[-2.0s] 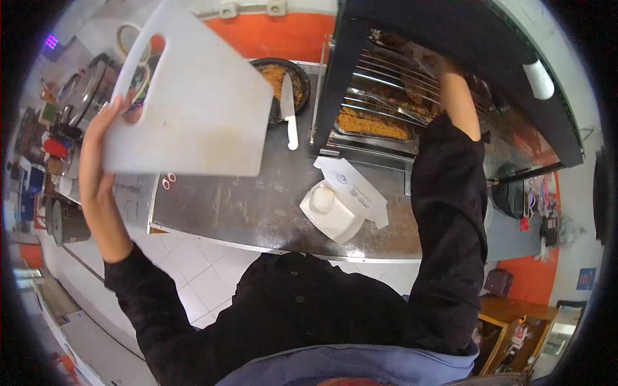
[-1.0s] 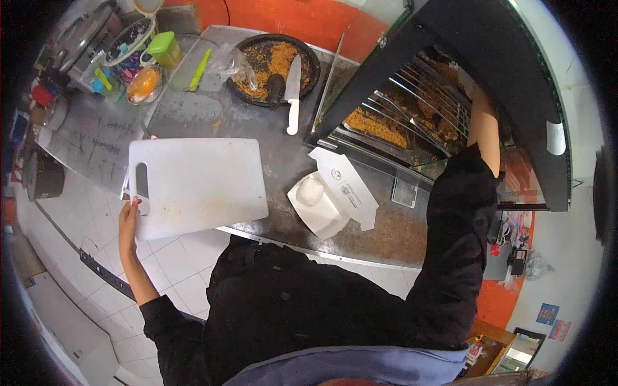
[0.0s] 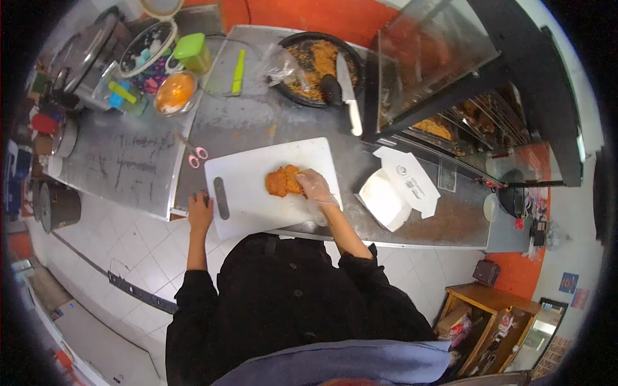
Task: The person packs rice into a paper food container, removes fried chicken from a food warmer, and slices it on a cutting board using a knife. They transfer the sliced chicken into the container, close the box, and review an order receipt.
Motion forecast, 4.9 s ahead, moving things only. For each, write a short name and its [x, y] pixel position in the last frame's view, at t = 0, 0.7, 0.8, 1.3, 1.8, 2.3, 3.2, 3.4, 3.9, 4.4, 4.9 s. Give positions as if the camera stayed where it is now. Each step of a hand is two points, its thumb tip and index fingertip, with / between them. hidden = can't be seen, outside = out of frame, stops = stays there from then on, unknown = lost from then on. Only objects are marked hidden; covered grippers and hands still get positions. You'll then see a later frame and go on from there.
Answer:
fried chicken cutlet: [285, 180] [283, 179] [283, 179] [283, 179] [283, 179] [283, 179] [283, 179] [283, 179] [283, 179] [269, 177] [284, 170]
white-handled knife: [348, 92] [363, 99] [348, 117] [309, 157] [277, 191] [293, 185] [299, 183] [316, 178] [322, 176] [328, 177] [328, 177]
left hand: [211, 200]/[205, 196] [202, 190]/[198, 187] [204, 176]/[201, 172] [289, 146]/[293, 127] [283, 146]/[282, 131] [303, 143]/[299, 127] [311, 139]/[310, 123] [322, 134]/[320, 120] [305, 123]/[302, 110] [187, 198]/[184, 194] [191, 205]/[186, 200]
right hand: [301, 175]/[301, 175] [336, 146]/[351, 133] [329, 157]/[323, 165] [286, 215]/[286, 215] [291, 209]/[291, 208] [300, 200]/[306, 204] [304, 194]/[310, 202] [322, 188]/[327, 195] [328, 192]/[331, 198] [263, 185]/[273, 166] [272, 176]/[276, 166]

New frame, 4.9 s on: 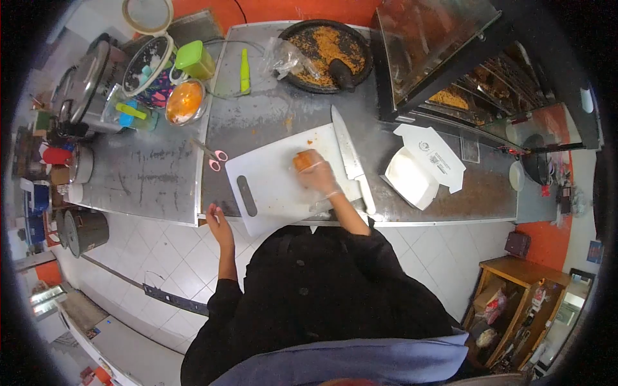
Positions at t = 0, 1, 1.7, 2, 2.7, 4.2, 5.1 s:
white plastic cutting board: [293, 179] [294, 178] [295, 178] [295, 178] [298, 176] [238, 103] [322, 51]
fried chicken cutlet: [306, 160] [435, 192] [416, 190] [415, 186] stops
white-handled knife: [351, 159] [351, 159] [351, 159] [351, 159] [351, 159] [235, 137] [365, 82]
left hand: [217, 208]/[212, 204] [247, 210]/[238, 211] [246, 207]/[234, 210] [246, 208]/[235, 210] [248, 207]/[235, 210] [169, 173]/[191, 178] [302, 80]/[309, 77]
right hand: [295, 168]/[298, 158] [456, 200]/[449, 178] [431, 181]/[429, 178] [431, 183]/[429, 179] [436, 187]/[432, 183] [280, 177]/[276, 154] [382, 130]/[397, 109]

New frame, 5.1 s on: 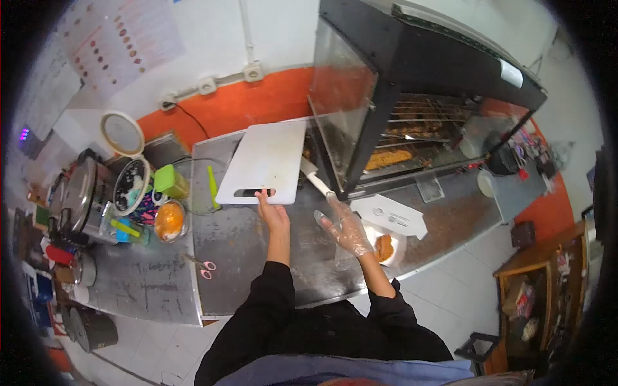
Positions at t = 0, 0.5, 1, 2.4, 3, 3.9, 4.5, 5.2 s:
white plastic cutting board: [266, 162] [274, 176] [274, 176] [274, 176] [274, 176] [274, 176] hidden hidden
fried chicken cutlet: [383, 248] [383, 248] [383, 248] [383, 248] [383, 248] [499, 259] [522, 222] [521, 188]
paper food box with orange lid: [383, 238] [383, 238] [383, 238] [383, 238] [412, 243] [506, 253] [524, 219] [525, 184]
paper order receipt: [511, 73] [511, 73] [511, 73] [507, 69] [549, 217] [566, 222] [561, 182] [538, 152]
left hand: [255, 194]/[262, 187] [325, 246]/[289, 220] [316, 146]/[321, 140] [518, 75]/[504, 51] [543, 230]/[551, 209] [563, 229]/[569, 217] [561, 188]/[563, 177] [542, 155]/[539, 148]
right hand: [324, 220]/[333, 196] [339, 195]/[312, 195] [441, 165]/[442, 161] [434, 231]/[439, 229] [426, 238]/[423, 240] [516, 256]/[511, 258] [532, 219]/[527, 222] [538, 147]/[536, 145]

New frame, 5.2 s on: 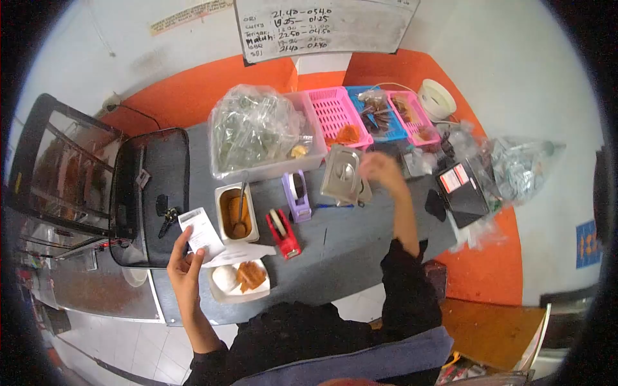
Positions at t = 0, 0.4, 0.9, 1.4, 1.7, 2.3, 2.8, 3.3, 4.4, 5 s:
paper order receipt: [201, 234] [210, 228] [212, 234] [182, 264] [176, 287] [164, 321] [166, 303] [155, 315] [225, 283] [230, 286]
small green sauce packet: hidden hidden hidden hidden hidden hidden [268, 129] [232, 287] hidden hidden
left hand: [202, 250]/[187, 227] [213, 237]/[199, 226] [217, 243]/[202, 233] [202, 281]/[169, 266] [200, 304]/[161, 285] [189, 337]/[152, 317] [193, 321]/[156, 300] [168, 325]/[144, 314] [225, 296]/[222, 286] [235, 299]/[225, 281]
right hand: [367, 169]/[363, 163] [387, 129]/[389, 128] [352, 92]/[353, 90] [259, 138]/[256, 132] [255, 132]/[250, 126] [262, 126]/[263, 124] [258, 121]/[258, 110] [231, 276]/[232, 270] [266, 274]/[267, 265] [258, 264]/[258, 253]

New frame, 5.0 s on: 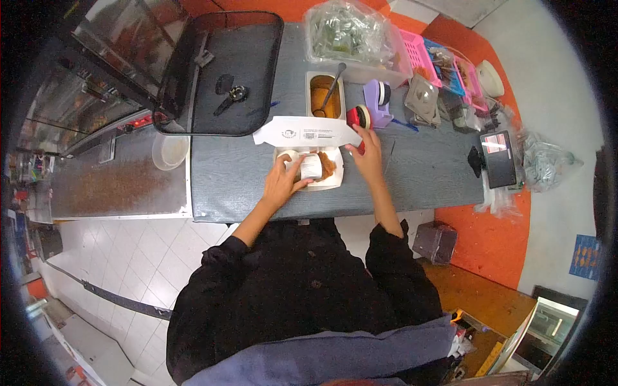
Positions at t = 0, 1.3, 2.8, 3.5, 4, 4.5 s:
blue pen: [267, 106] [267, 106] [261, 126] [403, 160] [395, 149] [457, 157]
thin pen refill: [392, 149] [392, 149] [392, 149] [392, 149] [392, 158] [391, 168]
left hand: [310, 182]/[303, 160] [290, 160]/[274, 162] [205, 124]/[209, 125] [205, 118]/[205, 127] [345, 147]/[345, 141] [417, 149]/[420, 149]
right hand: [353, 143]/[360, 130] [332, 159]/[337, 167] [274, 134]/[275, 133] [400, 165]/[405, 165] [391, 156]/[397, 157] [452, 163]/[445, 163]

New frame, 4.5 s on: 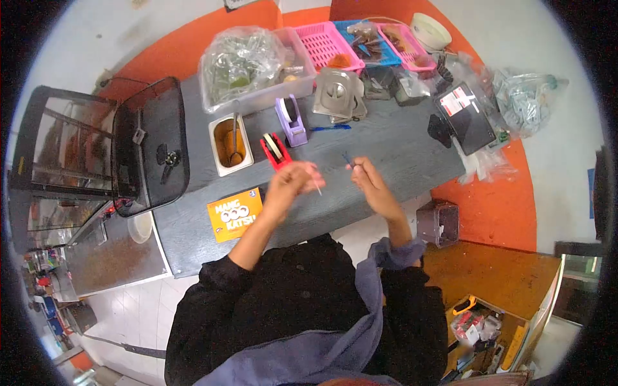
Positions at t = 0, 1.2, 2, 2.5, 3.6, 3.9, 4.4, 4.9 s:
blue pen: [350, 162] [364, 182] [293, 140] hidden [314, 154] stops
black wristwatch: [170, 162] [170, 162] [170, 162] [164, 169] [133, 230] [112, 221] [112, 221] hidden
black mesh food cover: [151, 146] [151, 146] [151, 146] [151, 146] [151, 146] [151, 146] [150, 130] [182, 102]
left hand: [306, 170]/[315, 165] [353, 181]/[346, 151] [138, 228]/[137, 226] [146, 297]/[156, 277] [103, 258]/[107, 259] [115, 249]/[122, 246] [119, 199]/[124, 195] [144, 137]/[133, 127]
right hand: [358, 167]/[352, 169] [363, 186]/[358, 181] [278, 143]/[281, 138] [151, 179]/[148, 176] [136, 233]/[134, 227] [123, 208]/[118, 195] [122, 176]/[129, 171] [144, 155]/[155, 142]

